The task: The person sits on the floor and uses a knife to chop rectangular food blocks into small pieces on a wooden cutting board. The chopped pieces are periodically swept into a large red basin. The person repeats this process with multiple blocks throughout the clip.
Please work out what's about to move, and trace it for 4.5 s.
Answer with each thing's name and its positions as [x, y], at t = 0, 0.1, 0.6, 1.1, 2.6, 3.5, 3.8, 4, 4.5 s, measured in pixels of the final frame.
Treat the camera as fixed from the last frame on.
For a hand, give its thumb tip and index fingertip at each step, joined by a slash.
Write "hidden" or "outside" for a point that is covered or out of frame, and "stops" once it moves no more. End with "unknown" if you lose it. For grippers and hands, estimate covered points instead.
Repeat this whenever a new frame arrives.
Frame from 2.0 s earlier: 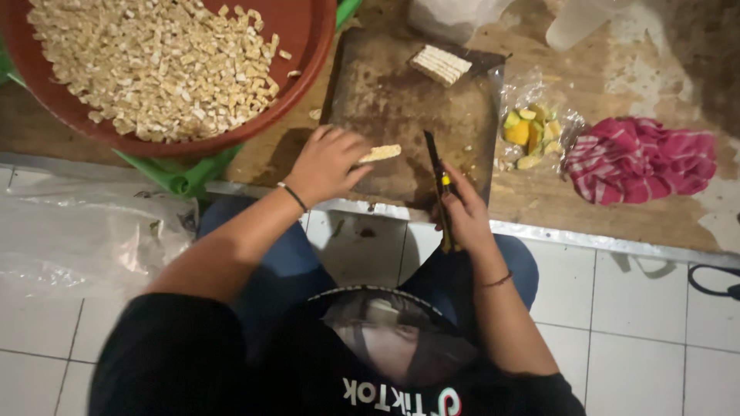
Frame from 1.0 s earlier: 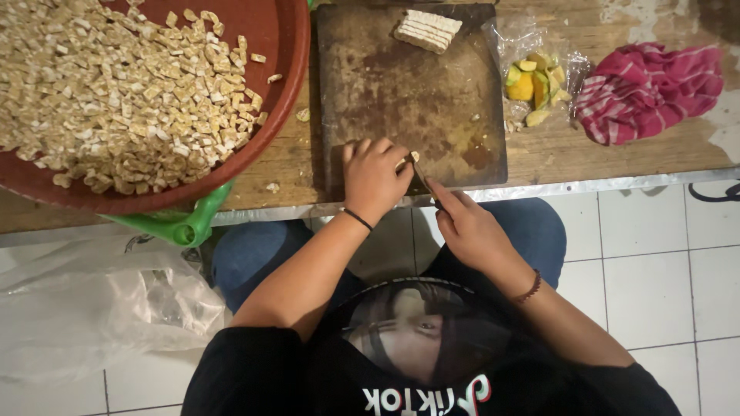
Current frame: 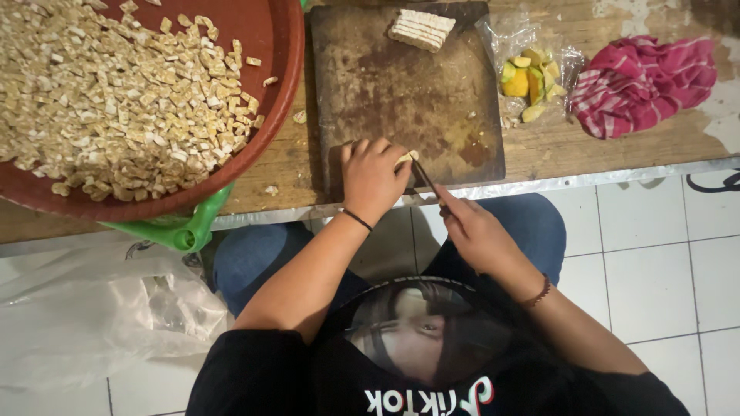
yellow and black utility knife: [435, 190] [440, 191] [424, 185] [424, 185] [418, 182] [423, 178] [414, 173] [415, 173] [421, 186]
right hand: [447, 216]/[438, 182] [450, 212]/[442, 180] [436, 206]/[426, 171] [433, 203]/[421, 169] [429, 198]/[417, 164] [435, 197]/[422, 164] [426, 190]/[412, 154] [426, 192]/[412, 157] [431, 209]/[420, 177]

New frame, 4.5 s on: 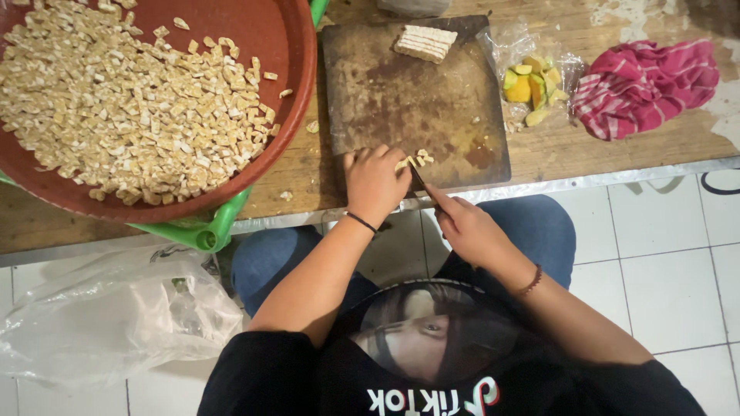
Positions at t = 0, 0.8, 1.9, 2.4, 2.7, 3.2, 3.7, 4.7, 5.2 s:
yellow and black utility knife: [430, 193] [422, 180] [443, 192] [420, 183] [421, 186] [429, 196] [421, 185] [437, 194] [419, 182]
right hand: [441, 215]/[429, 183] [433, 193]/[415, 158] [453, 212]/[441, 180] [430, 196]/[414, 163] [432, 201]/[418, 168] [444, 219]/[430, 187] [432, 199]/[418, 163] [446, 213]/[435, 182] [432, 197]/[417, 162]

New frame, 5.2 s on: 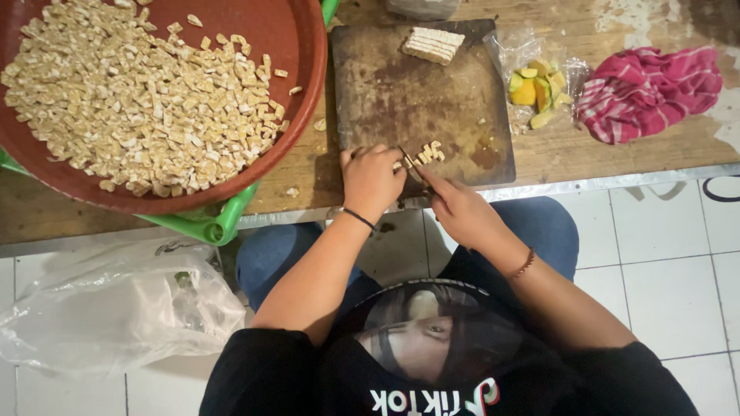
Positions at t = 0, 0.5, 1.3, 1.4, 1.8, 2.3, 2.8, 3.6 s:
yellow and black utility knife: [423, 183] [424, 188] [425, 185] [423, 185] [422, 188] [433, 194] [419, 189] [446, 180]
right hand: [436, 198]/[421, 164] [434, 204]/[422, 172] [436, 200]/[423, 167] [433, 199]/[419, 167] [432, 201]/[417, 166] [444, 212]/[430, 183] [430, 205]/[416, 171] [450, 193]/[434, 156]

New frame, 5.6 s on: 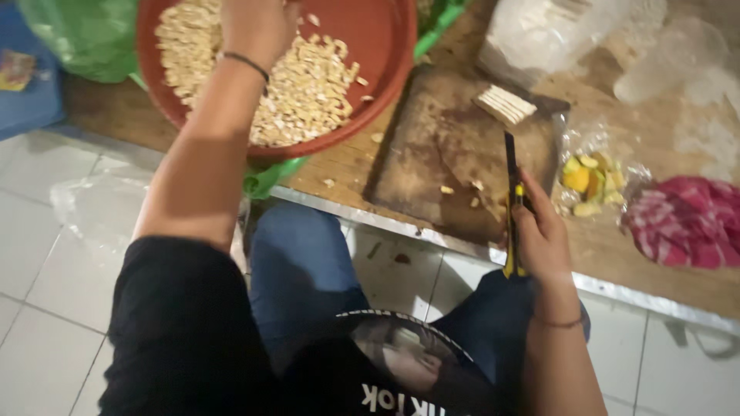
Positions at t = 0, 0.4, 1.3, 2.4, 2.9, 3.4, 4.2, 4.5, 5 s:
yellow and black utility knife: [515, 202] [523, 204] [510, 205] [506, 207] [500, 210] [504, 209] [479, 231] [461, 240] [457, 245]
pale tempeh strip: hidden hidden hidden hidden [479, 121] [475, 129] [447, 200] [443, 208] [442, 214]
left hand: [323, 17]/[316, 11] [445, 198]/[451, 177] [456, 194]/[459, 184] [459, 124]/[466, 112] [470, 122]/[475, 115] [463, 130]/[468, 125] [443, 206]/[445, 198] [443, 214]/[442, 208] [446, 216]/[443, 214]
right hand: [518, 211]/[522, 174] [526, 214]/[532, 175] [511, 213]/[517, 173] [507, 220]/[513, 180] [503, 220]/[508, 182] [505, 218]/[511, 179] [482, 248]/[482, 208] [463, 262]/[467, 225] [460, 269]/[461, 232]

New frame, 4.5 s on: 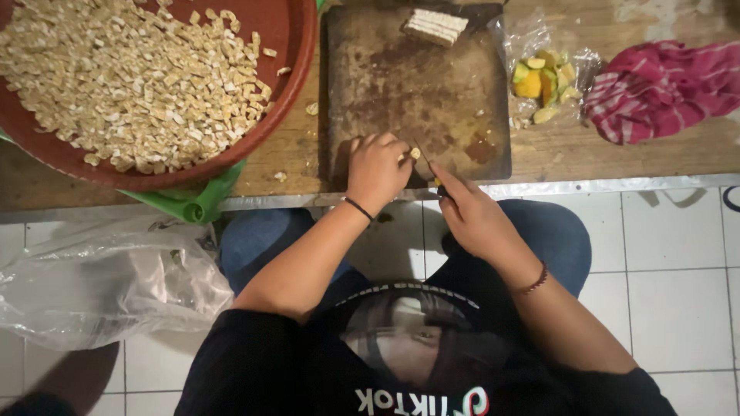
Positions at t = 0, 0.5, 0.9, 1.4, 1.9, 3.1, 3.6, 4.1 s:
yellow and black utility knife: [436, 181] [434, 188] [431, 185] [446, 190] [447, 189] [430, 192] [423, 190] [424, 193]
pale tempeh strip: [408, 155] [409, 161] [410, 161] [419, 157] [412, 160] [402, 163] stops
left hand: [410, 160]/[407, 155] [414, 161]/[411, 160] [414, 163]/[413, 161] [425, 158]/[421, 155] [414, 165]/[411, 157] [408, 168]/[403, 157] stops
right hand: [444, 202]/[437, 165] [444, 210]/[433, 174] [441, 207]/[432, 172] [461, 214]/[450, 181] [458, 213]/[449, 176] [443, 223]/[433, 186] [435, 219]/[426, 181] [433, 216]/[425, 181]

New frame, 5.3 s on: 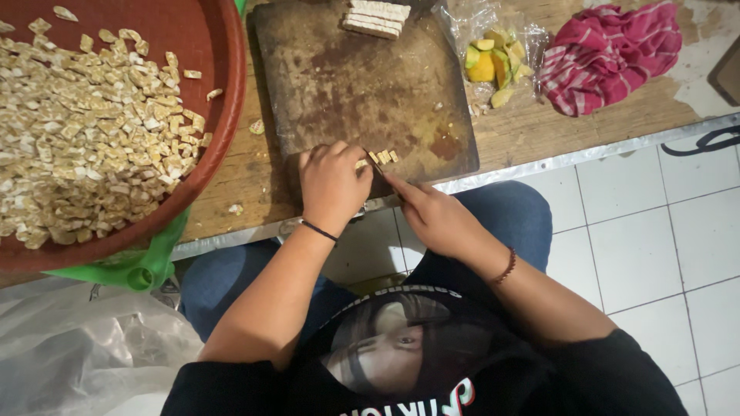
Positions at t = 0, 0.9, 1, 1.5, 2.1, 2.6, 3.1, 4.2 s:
yellow and black utility knife: [388, 181] [391, 185] [390, 185] [401, 184] [411, 170] [420, 178] [405, 180] [406, 183]
pale tempeh strip: [361, 164] [358, 163] [359, 163] [371, 155] [385, 145] [386, 142] [372, 153] [370, 161]
left hand: [367, 166]/[362, 158] [365, 164]/[361, 155] [365, 164]/[360, 157] [373, 160]/[368, 154] [386, 150]/[382, 143] [386, 147]/[381, 139] [375, 158]/[370, 150] [375, 162]/[367, 153]
right hand: [406, 206]/[389, 174] [408, 209]/[388, 173] [406, 205]/[387, 171] [421, 209]/[403, 175] [428, 187]/[410, 157] [435, 197]/[418, 165] [419, 199]/[403, 166] [421, 203]/[404, 168]

